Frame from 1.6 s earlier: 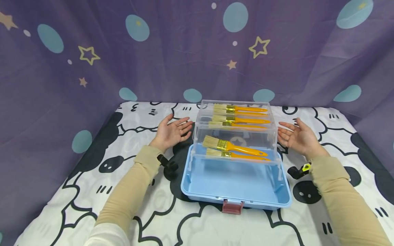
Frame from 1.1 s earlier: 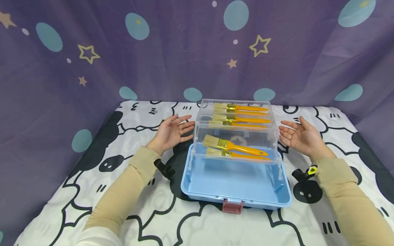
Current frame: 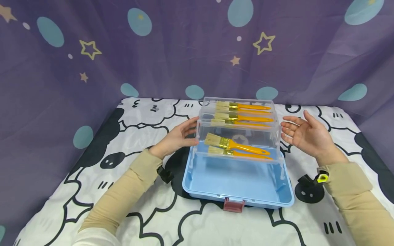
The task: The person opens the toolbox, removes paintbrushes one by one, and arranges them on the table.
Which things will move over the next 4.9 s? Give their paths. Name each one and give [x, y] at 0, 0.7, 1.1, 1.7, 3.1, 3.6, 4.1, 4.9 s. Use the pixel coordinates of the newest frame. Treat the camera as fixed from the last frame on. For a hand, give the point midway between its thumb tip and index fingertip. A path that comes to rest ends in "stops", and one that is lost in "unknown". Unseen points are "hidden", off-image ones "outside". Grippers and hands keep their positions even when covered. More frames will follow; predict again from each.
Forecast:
right hand: [289, 115] [287, 97] [279, 83] [265, 78] [249, 102] [250, 105] stops

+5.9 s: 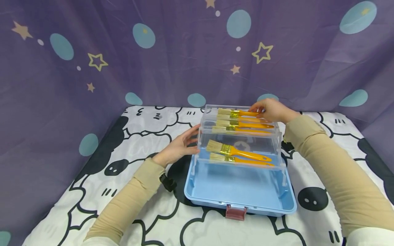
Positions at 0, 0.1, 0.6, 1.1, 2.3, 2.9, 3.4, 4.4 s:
orange-handled paintbrush: [245, 113] [245, 113] [245, 112] [246, 109] [250, 103] [254, 102] [258, 104] [281, 109]
right hand: [249, 114] [249, 114] [253, 111] [251, 110] [256, 105] [260, 104] [267, 108] [284, 117]

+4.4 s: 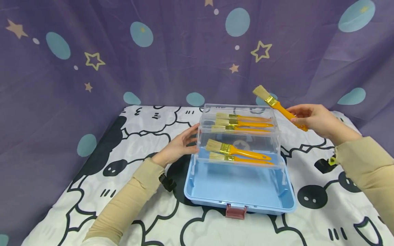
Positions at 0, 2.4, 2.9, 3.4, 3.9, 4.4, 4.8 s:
orange-handled paintbrush: [280, 108] [291, 145] [291, 148] [289, 149] stops
right hand: [283, 116] [287, 150] [286, 152] [285, 153] [286, 155] stops

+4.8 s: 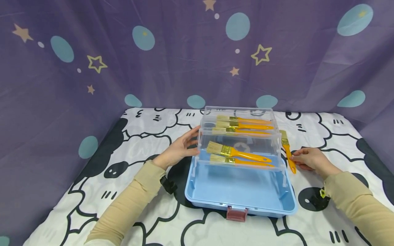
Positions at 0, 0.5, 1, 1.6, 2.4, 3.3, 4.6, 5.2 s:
right hand: [287, 158] [287, 157] [289, 151] [285, 145] [285, 132] [277, 112] [246, 107] [241, 113]

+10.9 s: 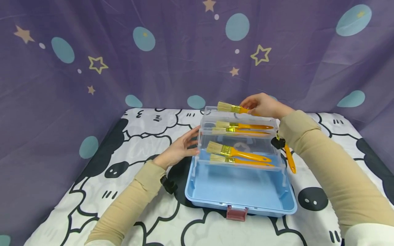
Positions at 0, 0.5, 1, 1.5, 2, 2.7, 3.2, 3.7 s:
orange-handled paintbrush: [245, 111] [247, 109] [248, 113] [248, 114] [252, 116] [257, 109] [263, 103] [270, 107]
right hand: [240, 110] [242, 109] [242, 111] [243, 112] [245, 114] [251, 107] [257, 100] [263, 104]

